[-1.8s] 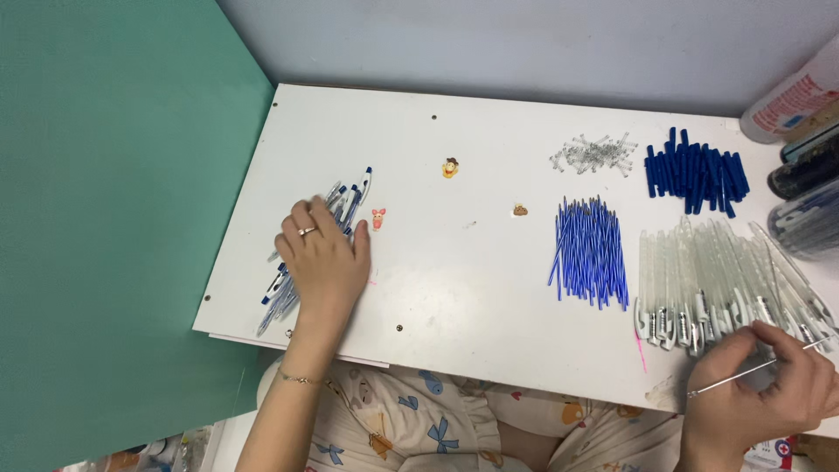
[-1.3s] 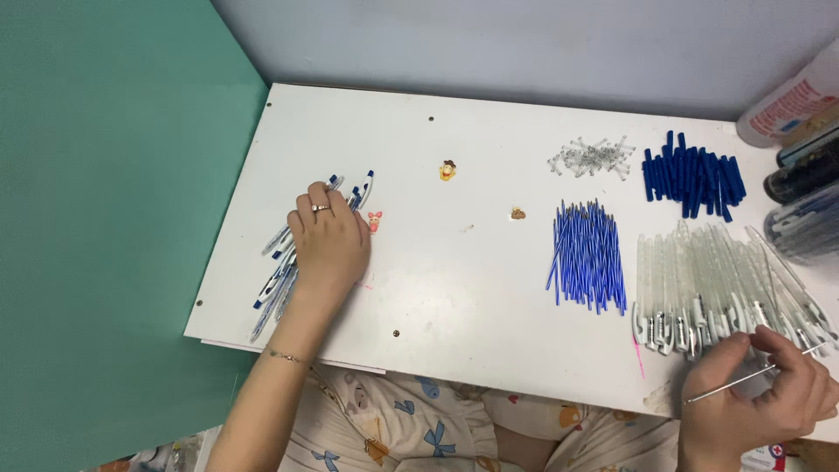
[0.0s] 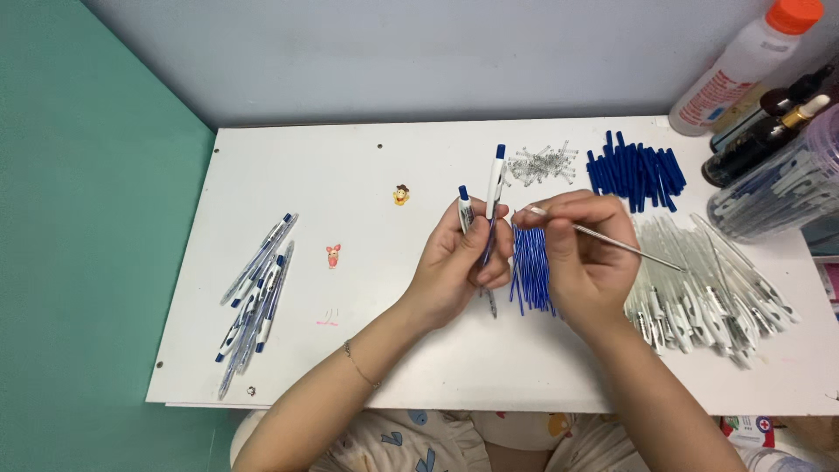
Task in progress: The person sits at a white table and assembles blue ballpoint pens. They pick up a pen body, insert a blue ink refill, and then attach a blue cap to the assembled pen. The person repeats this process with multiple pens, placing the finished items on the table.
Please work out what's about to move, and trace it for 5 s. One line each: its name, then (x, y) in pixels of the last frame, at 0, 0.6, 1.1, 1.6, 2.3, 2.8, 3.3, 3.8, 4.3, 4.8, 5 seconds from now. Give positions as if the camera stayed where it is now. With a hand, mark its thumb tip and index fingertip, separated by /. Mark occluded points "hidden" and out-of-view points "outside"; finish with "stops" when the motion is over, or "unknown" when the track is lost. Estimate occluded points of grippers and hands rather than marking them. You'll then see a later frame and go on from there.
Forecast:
thin metal pick tool: (606, 239) (602, 244) (621, 257) (617, 250) (648, 265) (582, 275) (580, 270) (663, 286) (657, 241) (651, 227) (640, 215)
clear pen with white clip: (493, 210) (507, 220) (515, 243) (508, 238) (500, 228) (492, 223) (503, 228) (489, 225) (512, 252) (509, 240) (503, 234)
clear pen with white clip: (477, 252) (487, 265) (474, 246) (472, 234) (463, 257) (459, 253) (467, 257) (457, 247) (477, 260) (473, 248) (467, 248)
dark blue pen plunger: (501, 152) (520, 169) (563, 205) (556, 198) (547, 187) (535, 173) (549, 180) (533, 172) (579, 208) (569, 198) (561, 188)
dark blue pen plunger: (463, 191) (479, 206) (497, 217) (497, 208) (484, 201) (473, 195) (483, 200) (467, 199) (501, 219) (490, 212) (485, 217)
left hand: (482, 218)/(504, 213) (495, 234)/(510, 233) (502, 242)/(515, 246) (497, 235)/(505, 246) (493, 223)/(511, 237) (483, 215)/(502, 227) (494, 225)/(511, 235) (480, 220)/(498, 228) (505, 240)/(523, 249) (512, 244)/(516, 230) (503, 241)/(505, 231)
right hand: (558, 218)/(553, 217) (542, 227)/(546, 229) (610, 193)/(577, 172) (567, 186)/(554, 198) (626, 189)/(585, 150) (531, 244)/(545, 242) (530, 236)/(532, 240) (629, 211)/(589, 202) (603, 186)/(574, 192) (587, 166)/(572, 183) (577, 159)/(562, 177)

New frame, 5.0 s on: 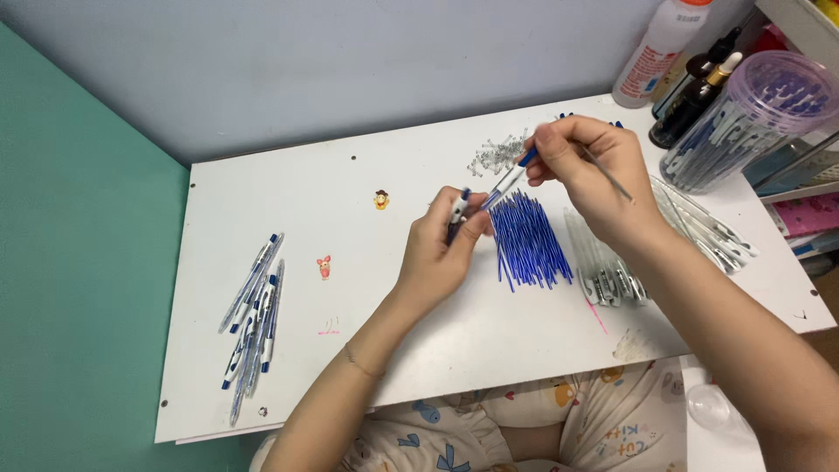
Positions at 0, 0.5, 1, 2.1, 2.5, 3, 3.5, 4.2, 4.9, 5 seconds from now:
thin metal pick tool: (600, 168) (602, 170) (589, 177) hidden hidden hidden (517, 296) (520, 321) (544, 312) (541, 315)
clear pen with white clip: (484, 207) (483, 206) (482, 205) (478, 204) (486, 213) (491, 217) (453, 218) (367, 210) (406, 192) (442, 177)
clear pen with white clip: (454, 226) (468, 224) (443, 222) (444, 239) (449, 243) (452, 230) (388, 198) (315, 184) (417, 210) (440, 207)
dark blue pen plunger: (528, 156) (530, 159) (531, 157) (601, 116) (582, 134) hidden hidden hidden hidden hidden
dark blue pen plunger: (465, 194) (459, 194) (452, 194) (448, 187) (457, 189) (471, 184) (367, 148) (272, 139) (448, 191) (491, 188)
blue ink refill: hidden hidden hidden hidden hidden hidden (454, 220) (472, 253) (527, 249) (529, 250)
left hand: (485, 213)/(486, 204) (478, 215)/(480, 216) (475, 204)/(482, 207) (468, 204)/(472, 217) (476, 218)/(478, 216) (490, 225)/(495, 215) (418, 171)/(417, 163) (308, 141)/(315, 137) (437, 206)/(439, 184) (451, 199)/(456, 190)
right hand: (537, 127)/(528, 147) (533, 128)/(534, 151) (541, 129)/(532, 149) (604, 94)/(620, 116) (577, 130)/(607, 131) (529, 209)/(511, 183) (487, 267)/(479, 248) (491, 289)/(486, 277) (534, 276)/(539, 277) (530, 281)/(537, 272)

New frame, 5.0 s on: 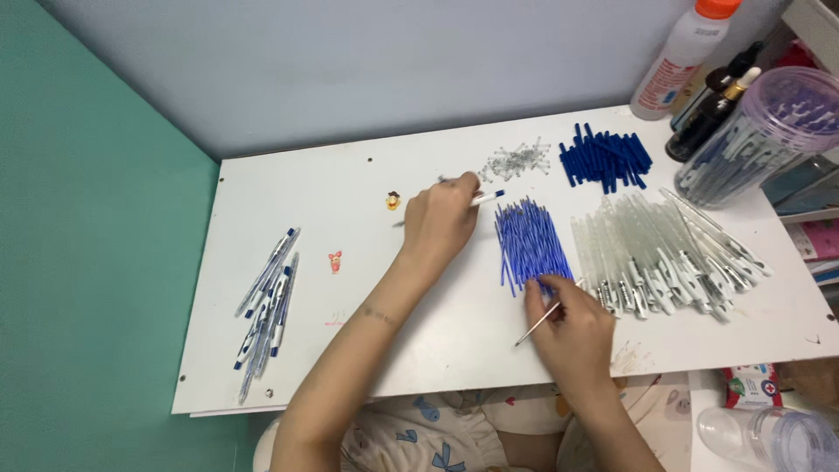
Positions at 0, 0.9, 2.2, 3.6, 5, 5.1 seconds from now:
thin metal pick tool: (540, 320) (560, 338) (589, 159) (585, 222) hidden hidden
clear pen with white clip: (452, 181) (560, 265) hidden hidden hidden hidden
clear pen with white clip: (450, 210) (547, 244) (489, 208) (496, 209) (456, 206) (454, 207)
dark blue pen plunger: (499, 194) (570, 227) (469, 145) (530, 186) (618, 149) (607, 143)
left hand: (461, 203)/(466, 195) (550, 253)/(591, 231) (473, 172)/(503, 144) (509, 208)/(528, 187) (475, 207)/(493, 190) (475, 210)/(495, 192)
right hand: (532, 286)/(539, 278) (537, 299)/(530, 288) (523, 156)/(507, 152) (531, 178)/(531, 174) (628, 147)/(628, 153) (629, 139)/(637, 144)

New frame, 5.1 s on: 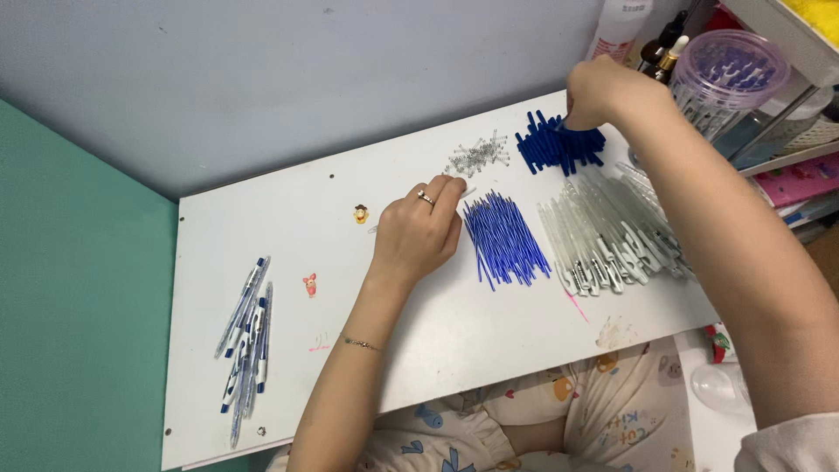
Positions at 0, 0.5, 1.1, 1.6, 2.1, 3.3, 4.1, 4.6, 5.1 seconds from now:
thin metal pick tool: hidden hidden hidden (570, 303) (568, 311) hidden hidden (679, 274) (643, 258)
clear pen with white clip: (422, 210) (424, 213) (437, 185) (388, 182) (419, 193) (390, 185) (476, 221) hidden hidden
left hand: (443, 209)/(459, 189) (448, 208)/(459, 195) (479, 208)/(485, 212) (432, 207)/(442, 193) (454, 201)/(466, 194) (429, 185)/(422, 162) (479, 220)/(489, 219) (482, 264)/(502, 230) (280, 304)/(272, 293)
right hand: (581, 118)/(590, 122) (541, 113)/(565, 119) (494, 230)/(486, 220) (535, 263)/(522, 264) (533, 273)/(526, 275) (552, 158)/(555, 162) (495, 229)/(481, 203) (642, 231)/(645, 224) (627, 216)/(636, 204)

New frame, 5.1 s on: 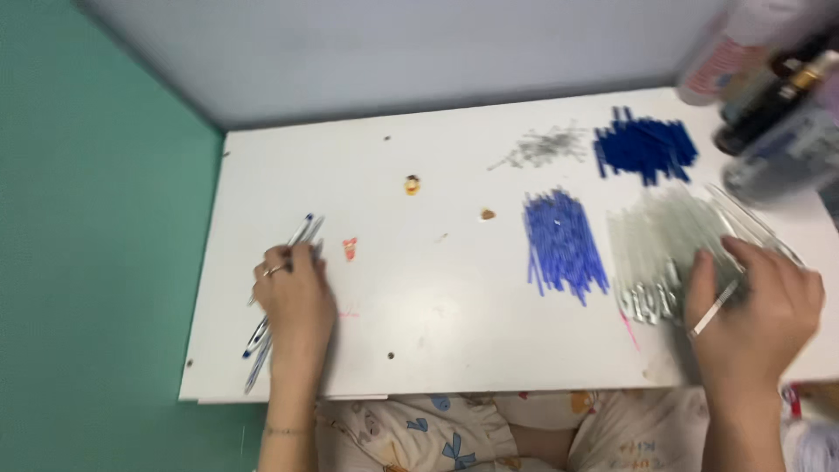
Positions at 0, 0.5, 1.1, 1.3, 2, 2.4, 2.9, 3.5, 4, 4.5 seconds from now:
thin metal pick tool: (720, 303) (592, 255) (584, 204) (586, 188) (576, 180) (549, 191) (593, 181) (584, 226) (620, 217) (633, 220)
clear pen with white clip: hidden hidden (451, 159) (446, 176) (483, 191) (487, 213) (492, 192) (505, 203) (497, 205) (506, 207)
clear pen with white clip: hidden hidden (433, 161) (429, 182) (429, 186) (421, 225) (409, 239) stops
dark blue pen plunger: hidden hidden (503, 221) (513, 219) (546, 231) (502, 207) (530, 157) (526, 151) (517, 152) (566, 179)
left hand: (314, 265)/(308, 252) (318, 248)/(310, 251) (432, 135)/(446, 124) (425, 166)/(435, 152) (424, 163)/(443, 139) (432, 225)/(424, 191) (491, 207)/(498, 191) (512, 223)/(516, 207) (505, 217)/(510, 210) (500, 215)/(511, 209)
right hand: (712, 253)/(728, 243) (543, 217)/(545, 209) (561, 202)/(530, 176) (545, 179)/(517, 182) (531, 185)/(519, 195) (511, 193)/(498, 200) (555, 170)/(547, 170) (522, 206)/(529, 207) (578, 188)/(554, 189) (587, 157)/(570, 166)

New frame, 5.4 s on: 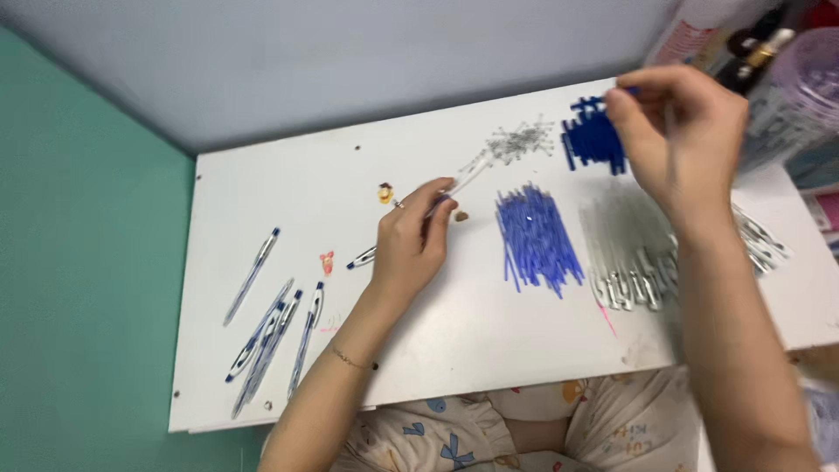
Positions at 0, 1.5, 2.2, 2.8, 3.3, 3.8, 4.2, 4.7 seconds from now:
thin metal pick tool: (671, 144) (563, 313) (580, 340) (568, 322) (577, 329) (621, 318) (660, 336) (655, 314)
clear pen with white clip: (448, 194) (446, 210) (450, 232) (458, 164) (456, 154) (540, 209) (630, 265) hidden
clear pen with white clip: (374, 253) (374, 253) (374, 253) (374, 253) (374, 253) (374, 253) (388, 239) (377, 219)
blue ink refill: hidden (498, 263) (508, 268) (542, 248) (553, 250) hidden hidden hidden
left hand: (447, 204)/(451, 183) (470, 215)/(472, 224) (486, 242)/(492, 236) (473, 170)/(482, 165) (463, 160)/(465, 150) (528, 208)/(567, 176) (424, 230)/(423, 186) (389, 217)/(382, 213)
right hand: (613, 90)/(621, 83) (509, 283)/(500, 265) (534, 305)/(527, 292) (555, 279)/(558, 282) (565, 278)/(564, 282) (591, 280)/(618, 242) (641, 289)/(644, 281) (640, 271)/(642, 270)

